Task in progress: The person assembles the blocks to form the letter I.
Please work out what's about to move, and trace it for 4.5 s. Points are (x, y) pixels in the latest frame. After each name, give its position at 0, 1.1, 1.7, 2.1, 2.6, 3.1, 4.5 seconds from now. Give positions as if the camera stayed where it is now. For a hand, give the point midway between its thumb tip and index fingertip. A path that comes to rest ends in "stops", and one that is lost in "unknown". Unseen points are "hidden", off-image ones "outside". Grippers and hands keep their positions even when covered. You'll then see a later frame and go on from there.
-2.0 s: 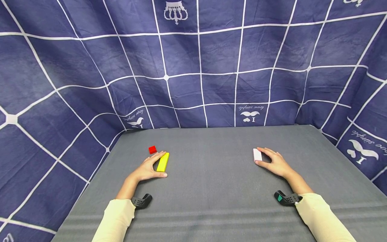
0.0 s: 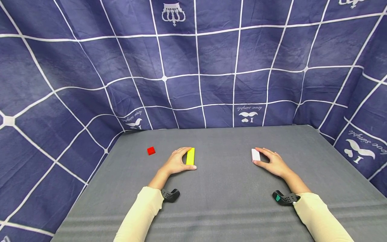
long yellow block: (190, 157) (210, 157) stops
pale pink block: (256, 155) (256, 155) (256, 155) (256, 156) (253, 156) (246, 159) (216, 173)
left hand: (191, 159) (212, 159) (213, 157) (210, 154) stops
right hand: (255, 156) (256, 156) (256, 156) (256, 157) (254, 157) (246, 161) (214, 176)

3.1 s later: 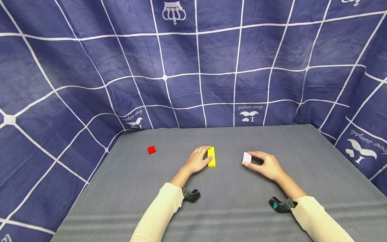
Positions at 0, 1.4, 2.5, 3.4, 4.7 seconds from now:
pale pink block: (247, 159) (216, 172) (212, 174) stops
right hand: (247, 160) (215, 175) (210, 178) (210, 175) (212, 163)

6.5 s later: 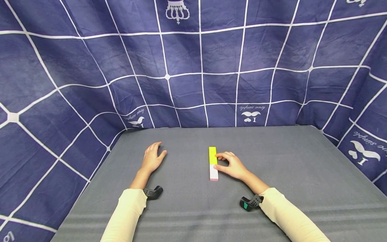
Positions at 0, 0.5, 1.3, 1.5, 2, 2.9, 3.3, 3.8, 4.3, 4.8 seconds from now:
small red cube: (153, 149) (153, 149) (158, 148) (161, 148) (176, 145) (197, 142) (203, 140) (211, 141) stops
left hand: (159, 148) (150, 149) (154, 149) (158, 148) (172, 146) (195, 143) (202, 140) (209, 141) stops

